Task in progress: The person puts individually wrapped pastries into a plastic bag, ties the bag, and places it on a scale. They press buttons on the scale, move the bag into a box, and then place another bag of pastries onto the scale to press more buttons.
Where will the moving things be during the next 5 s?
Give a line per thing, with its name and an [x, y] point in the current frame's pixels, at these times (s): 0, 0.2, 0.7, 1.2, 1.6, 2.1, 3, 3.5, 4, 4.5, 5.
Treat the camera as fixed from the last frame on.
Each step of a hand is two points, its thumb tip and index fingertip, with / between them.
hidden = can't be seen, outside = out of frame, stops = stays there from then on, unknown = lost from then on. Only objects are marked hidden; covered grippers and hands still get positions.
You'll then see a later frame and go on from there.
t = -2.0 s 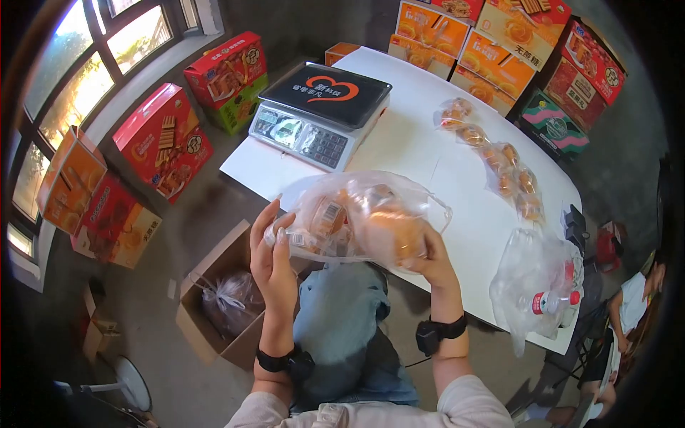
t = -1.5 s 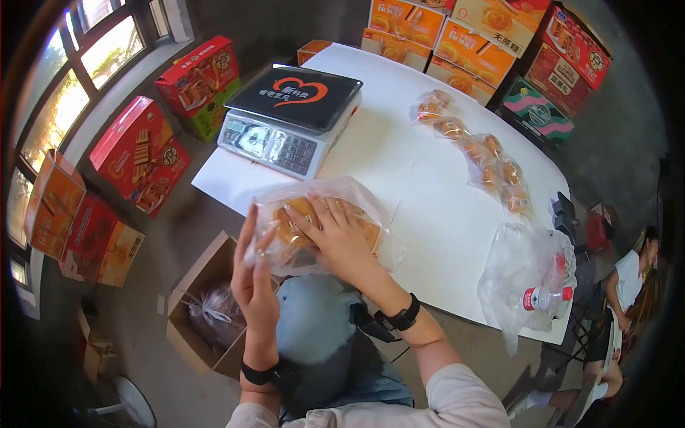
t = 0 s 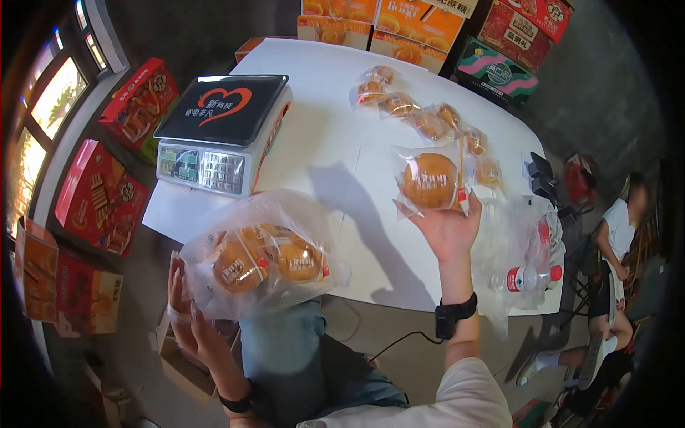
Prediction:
translucent plastic bag of pastries: [263, 255] [265, 260] [255, 267] [248, 266] [261, 259] [269, 248] [277, 251] [276, 256] [271, 254] [254, 235] [248, 241]
wrapped round pastry: [430, 181] [421, 204] [382, 254] [257, 282] [279, 236] [282, 226] [288, 224] [289, 225] [280, 225] hidden hidden
wrapped round pastry: [485, 171] [485, 171] [485, 171] [485, 171] [485, 171] [484, 172] [435, 184] [408, 224] [268, 291] [231, 236] [205, 266]
left hand: [196, 306]/[178, 270] [198, 311]/[176, 272] [192, 317]/[180, 280] [183, 319]/[173, 280] [188, 311]/[173, 273] [183, 301]/[166, 270] [191, 302]/[178, 266] [187, 306]/[179, 268] [192, 308]/[186, 263] [160, 288]/[173, 255] [174, 253]/[159, 224]
right hand: [475, 190]/[435, 166] [474, 213]/[416, 181] [452, 254]/[388, 214] [273, 311]/[249, 276] [308, 283]/[300, 255] [468, 167]/[493, 149] [481, 197]/[420, 168] [461, 236]/[395, 201] [276, 321]/[260, 281] [238, 260]/[226, 223] [343, 220]/[350, 212]

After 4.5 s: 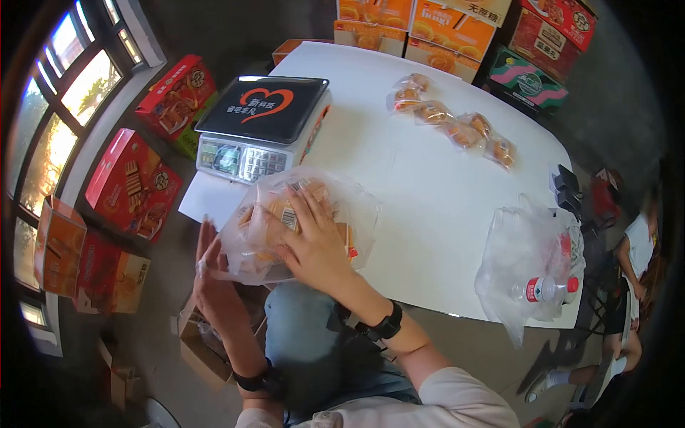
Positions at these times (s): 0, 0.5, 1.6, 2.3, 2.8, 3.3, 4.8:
translucent plastic bag of pastries: [298, 225] [291, 230] [336, 246] [332, 247] [322, 250] [318, 251] [293, 249]
wrapped round pastry: [278, 223] [245, 248] hidden hidden hidden hidden hidden
left hand: [203, 266]/[219, 238] [220, 235]/[209, 208] [259, 209]/[270, 205] [315, 235]/[319, 221] [367, 247]/[378, 218] [356, 216]/[368, 224] [312, 228]/[312, 212]
right hand: [279, 247]/[272, 212] [378, 218]/[385, 211] [327, 240]/[306, 218] [390, 218]/[402, 210] [364, 225]/[369, 214] [350, 254]/[359, 237] [337, 242]/[326, 232]

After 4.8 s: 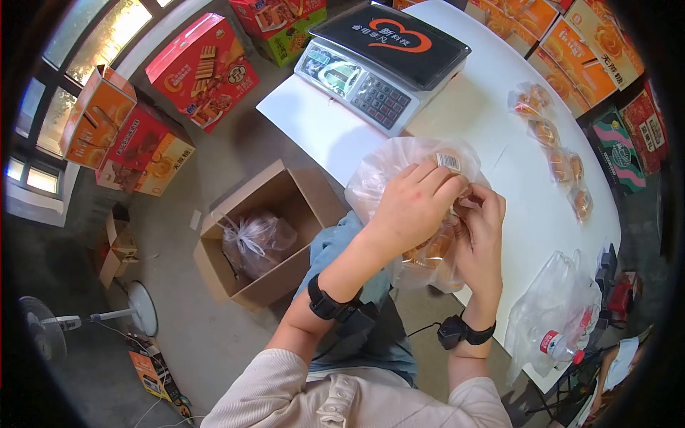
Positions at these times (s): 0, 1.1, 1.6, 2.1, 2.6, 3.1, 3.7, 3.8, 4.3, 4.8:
translucent plastic bag of pastries: [415, 209] [419, 209] [434, 216] [441, 228] [438, 223] [438, 222] [432, 217] [451, 216] [508, 114] [433, 8]
left hand: [448, 198]/[460, 183] [455, 204]/[449, 201] [435, 171]/[429, 171] [436, 193]/[440, 184] [442, 229]/[452, 210] [456, 200]/[454, 188] [492, 204]/[490, 192] [484, 232]/[474, 212] unknown
right hand: [461, 222]/[458, 207] [451, 226]/[458, 223] [455, 268]/[462, 270] [453, 261]/[460, 261] [448, 266]/[454, 264] [450, 265]/[460, 265] [510, 198]/[496, 201] [542, 181]/[531, 189] [585, 63]/[582, 79] outside

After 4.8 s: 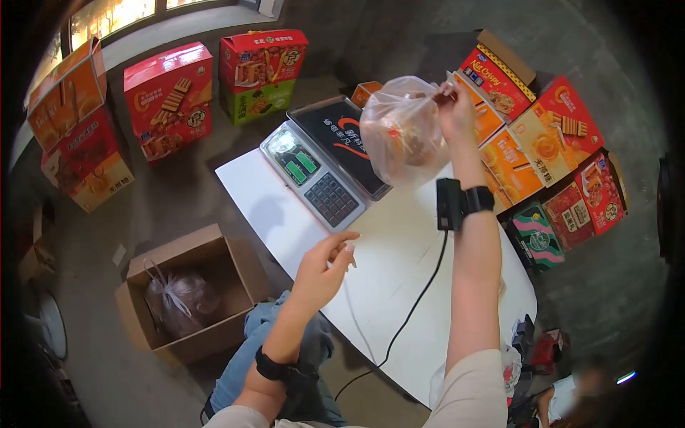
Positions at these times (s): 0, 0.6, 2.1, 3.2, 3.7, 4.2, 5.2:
translucent plastic bag of pastries: [405, 131] [368, 128] stops
left hand: [353, 247]/[358, 238] [356, 271]/[349, 264] [339, 279]/[325, 277] [307, 282]/[298, 262] outside/[364, 397] outside/[363, 404] outside/[366, 405]
right hand: [455, 83]/[451, 92] [386, 91]/[379, 94] [325, 203]/[329, 177] [361, 218]/[371, 212] [350, 197]/[374, 200] [347, 199]/[360, 198] [344, 198]/[359, 197]

